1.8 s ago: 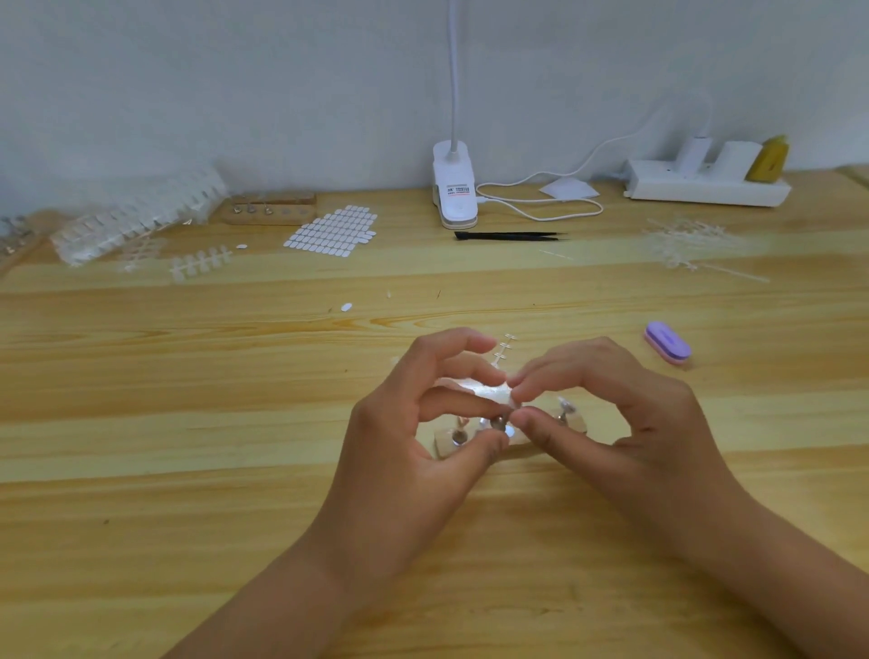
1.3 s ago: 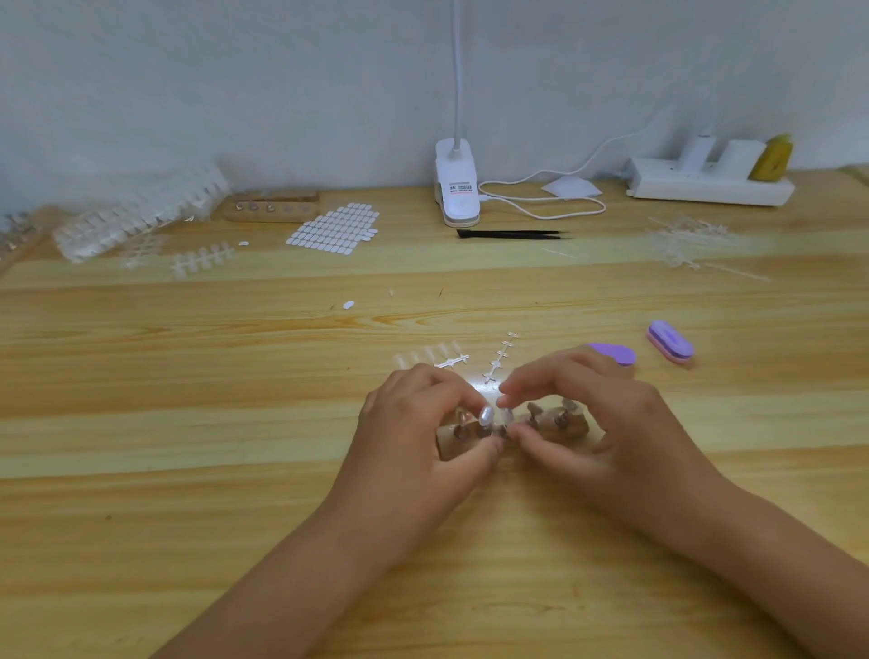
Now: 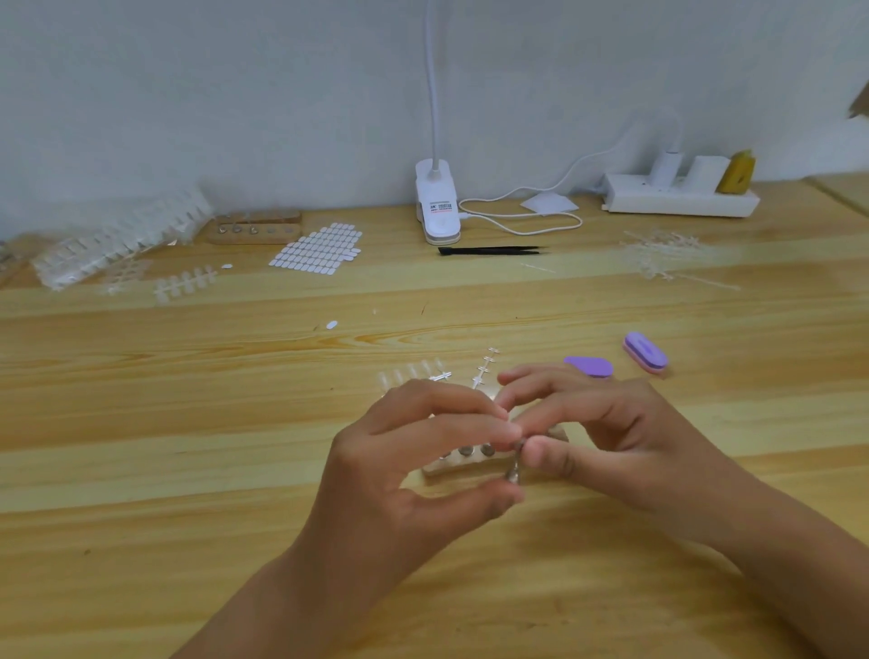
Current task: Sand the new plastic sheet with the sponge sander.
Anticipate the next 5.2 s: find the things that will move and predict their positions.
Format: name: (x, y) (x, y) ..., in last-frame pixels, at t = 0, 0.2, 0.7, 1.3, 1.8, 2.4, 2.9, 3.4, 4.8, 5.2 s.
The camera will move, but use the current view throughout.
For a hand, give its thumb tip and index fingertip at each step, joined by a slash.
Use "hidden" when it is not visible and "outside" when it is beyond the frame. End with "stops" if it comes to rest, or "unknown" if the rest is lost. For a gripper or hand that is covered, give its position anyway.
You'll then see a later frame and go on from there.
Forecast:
purple and pink sponge sander: (645, 352) (645, 352) (514, 395) (504, 415) (514, 406) (510, 408) (500, 429) (531, 380) (541, 419) (573, 416)
metal stand with clear nail tip: (516, 462) (495, 446) (486, 433) (485, 427) (484, 421) (485, 428) (483, 426) (480, 424) (487, 452) (496, 438)
left hand: (522, 479)/(512, 424) (507, 468)/(500, 419) (502, 461)/(490, 405) (510, 457)/(498, 398) (513, 454)/(487, 393) (510, 458)/(492, 403) (518, 463)/(504, 405) (506, 457)/(494, 395) (501, 466)/(494, 384) (519, 469)/(492, 401)
right hand: (510, 456)/(495, 449) (584, 344)/(591, 327) (519, 408)/(521, 347) (511, 425)/(501, 390) (507, 418)/(513, 369) (523, 409)/(511, 387) (521, 419)/(507, 393) (542, 385)/(534, 360) (525, 443)/(500, 427) (510, 420)/(499, 420)

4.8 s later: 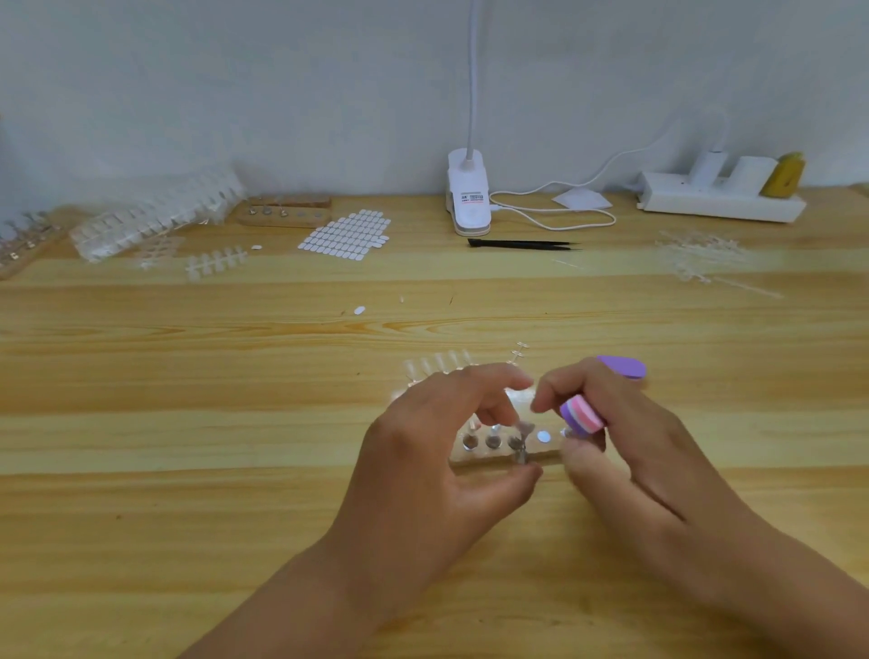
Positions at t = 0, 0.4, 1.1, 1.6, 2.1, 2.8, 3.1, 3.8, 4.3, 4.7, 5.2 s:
purple and pink sponge sander: (581, 414) (618, 412) (616, 400) (566, 386) (539, 415) (548, 396) (544, 400) (561, 383) (560, 413) (575, 384) (623, 361)
metal stand with clear nail tip: (523, 444) (540, 429) (536, 433) (534, 431) (539, 444) (526, 419) (528, 420) (540, 416) (543, 411) (551, 405) (537, 397)
left hand: (533, 459)/(532, 376) (556, 464)/(532, 392) (556, 466)/(529, 412) (551, 460)/(526, 418) (554, 467)/(535, 421) (547, 456)/(524, 406) (548, 456)/(526, 405) (549, 460)/(526, 405) (553, 450)/(540, 397) (549, 426)/(552, 394) (528, 418)/(542, 383)
right hand: (563, 438)/(538, 420) (551, 412)/(539, 412) (620, 429)/(585, 377) (570, 394)/(569, 355) (555, 409)/(548, 386) (562, 396)/(548, 384) (558, 397)/(547, 373) (571, 382)/(558, 366) (571, 405)/(567, 371) (587, 386)/(581, 354) (626, 370)/(617, 342)

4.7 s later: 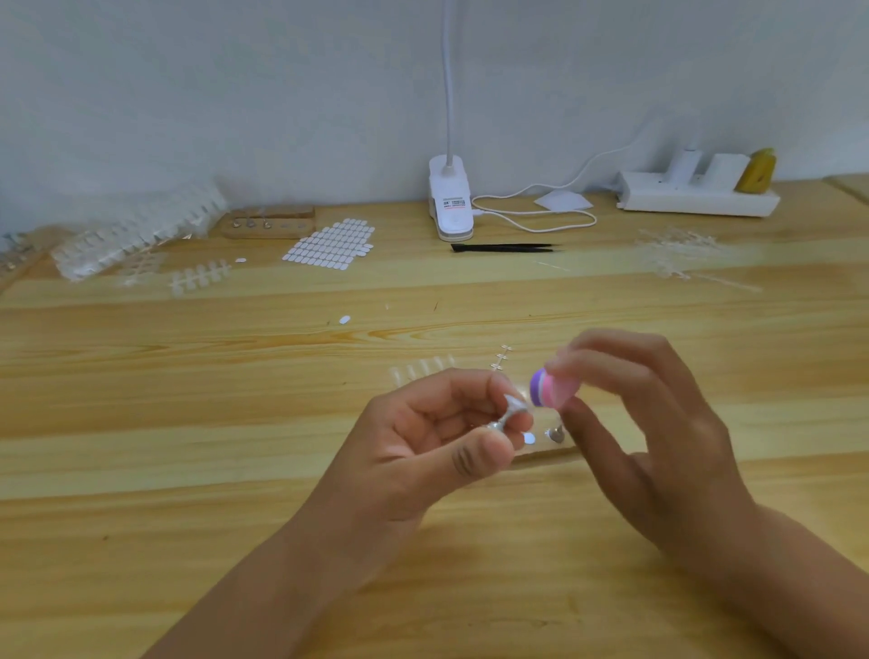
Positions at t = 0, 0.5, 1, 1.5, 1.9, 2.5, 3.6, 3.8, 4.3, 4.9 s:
purple and pink sponge sander: (553, 387) (605, 360) (605, 373) (605, 389) (605, 405) hidden (607, 407) (591, 370) (536, 394) (532, 403)
metal stand with clear nail tip: (506, 416) (503, 405) (519, 428) (531, 431) (521, 431) stops
metal stand with clear nail tip: (557, 432) (557, 432) (557, 432) (557, 432) (567, 426) (541, 474) (499, 418) (492, 416) (511, 426) (506, 422)
left hand: (522, 432)/(527, 399) (506, 423)/(520, 387) (508, 435)/(513, 406) (492, 455)/(479, 434) (484, 447)/(468, 435) (546, 481)/(541, 427) (514, 449)/(509, 387) (510, 447)/(506, 387) (537, 463)/(519, 405) (530, 459)/(516, 392)
right hand: (565, 389)/(556, 358) (608, 370)/(598, 342) (531, 430)/(522, 401) (526, 432)/(525, 422) (570, 435)/(550, 411) (549, 487)/(515, 447) (590, 426)/(582, 411) (568, 388)/(574, 360) (536, 416)/(543, 370) (537, 410)/(538, 384)

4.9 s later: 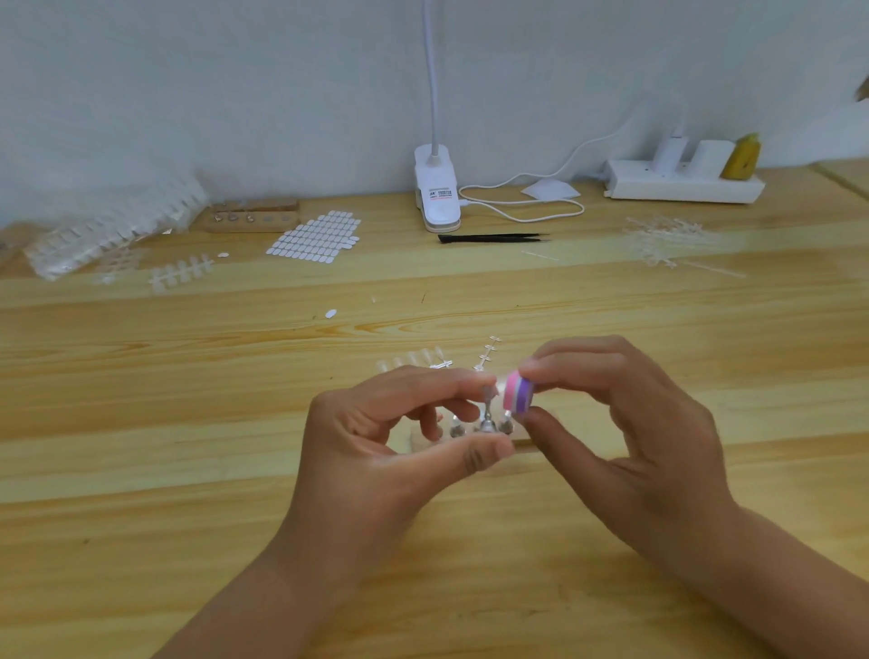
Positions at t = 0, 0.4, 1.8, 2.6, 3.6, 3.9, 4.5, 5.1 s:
purple and pink sponge sander: (519, 393) (494, 412) (509, 396) (508, 398) (505, 395) (484, 418) (518, 398) (540, 358)
metal stand with clear nail tip: (487, 412) hidden (483, 420) (485, 420) (484, 420) (487, 416) (494, 406) (464, 369)
left hand: (517, 449)/(502, 383) (514, 453)/(508, 387) (507, 454)/(500, 396) (512, 452)/(505, 396) (506, 447)/(503, 394) (510, 450)/(506, 398) (523, 457)/(516, 393) (465, 384)/(487, 358)
right hand: (525, 400)/(524, 373) (527, 398)/(504, 367) (534, 387)/(501, 369) (534, 387)/(499, 373) (529, 388)/(497, 370) (520, 398)/(486, 378) (534, 394)/(533, 360) (552, 365)/(552, 334)

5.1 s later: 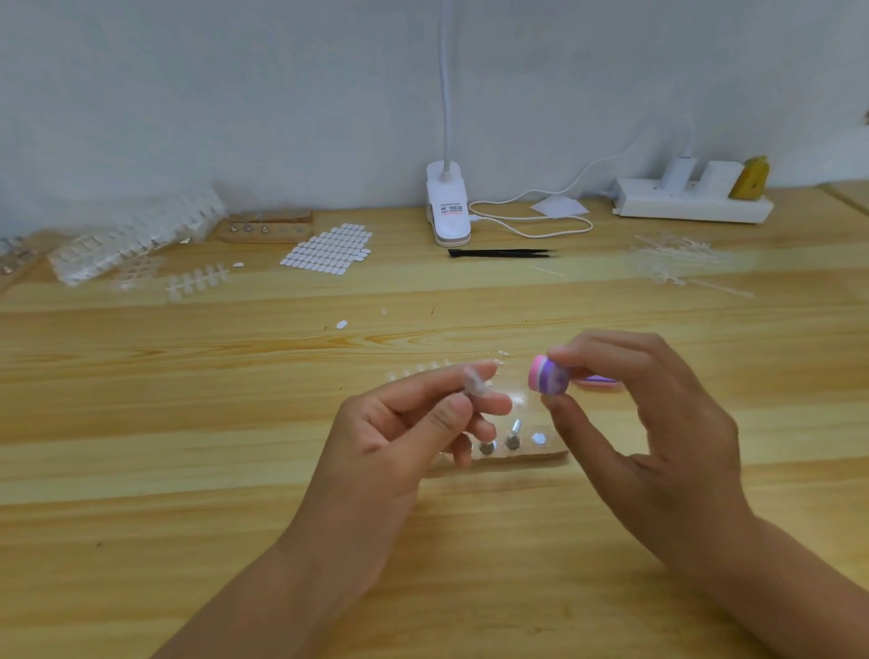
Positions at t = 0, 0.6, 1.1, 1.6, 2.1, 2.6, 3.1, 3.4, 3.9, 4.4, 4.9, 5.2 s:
purple and pink sponge sander: (549, 375) (495, 432) (521, 409) (524, 411) (517, 429) (512, 443) (528, 413) (536, 403) (521, 446) (520, 456) (543, 416) (548, 419)
metal stand with clear nail tip: (474, 385) (486, 404) (484, 410) (493, 417) (495, 427) (493, 424) (497, 421) (491, 414) (493, 431) (494, 434) (501, 433) (495, 429)
left hand: (475, 399)/(496, 373) (507, 427)/(513, 421) (484, 420)/(510, 430) (483, 425)/(516, 441) (495, 425)/(522, 439) (491, 425)/(519, 449) (486, 422)/(510, 450) (477, 415)/(499, 467) (497, 430)/(503, 486) (497, 436)/(493, 493) (499, 433)/(488, 489) (492, 428)/(481, 481)
right hand: (560, 382)/(561, 352) (529, 415)/(509, 390) (538, 402)/(520, 382) (546, 405)/(525, 392) (538, 415)/(514, 411) (539, 424)/(510, 418) (551, 407)/(533, 393) (554, 400)/(538, 384) (549, 424)/(522, 400) (543, 433)/(521, 403) (556, 415)/(539, 388) (562, 416)/(544, 386)

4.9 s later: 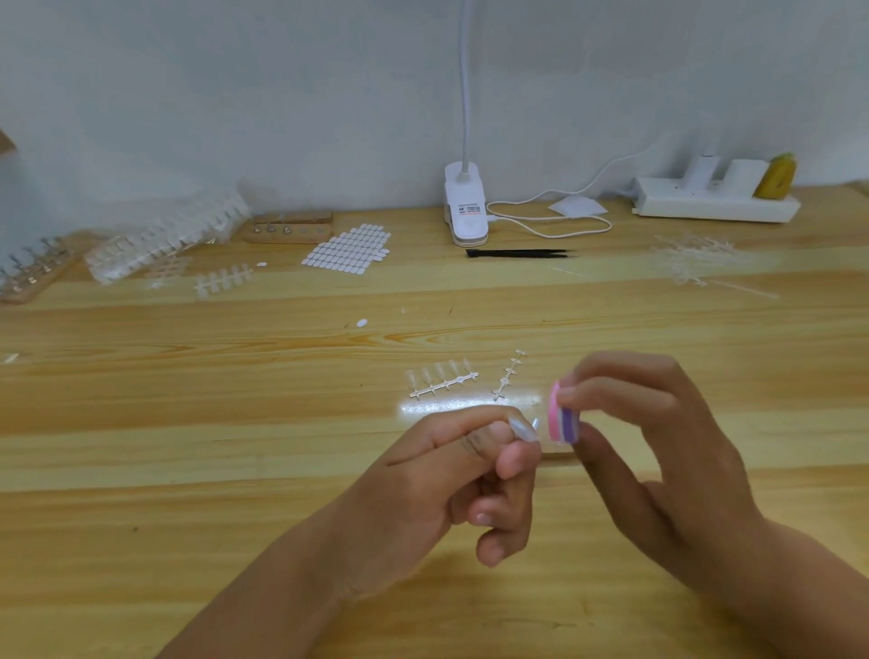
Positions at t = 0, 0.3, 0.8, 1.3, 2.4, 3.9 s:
purple and pink sponge sander: (563, 413) (568, 416) (535, 435) (532, 433) (540, 401) (525, 414)
left hand: (520, 429)/(509, 484) (512, 425)/(502, 475) (518, 429)/(525, 471) (530, 437)/(534, 460) (506, 430)/(519, 418) (501, 421)/(514, 409)
right hand: (576, 413)/(560, 385) (582, 414)/(565, 384) (573, 417)/(533, 389) (570, 415)/(532, 386) (572, 405)/(538, 371) (558, 408)/(531, 376)

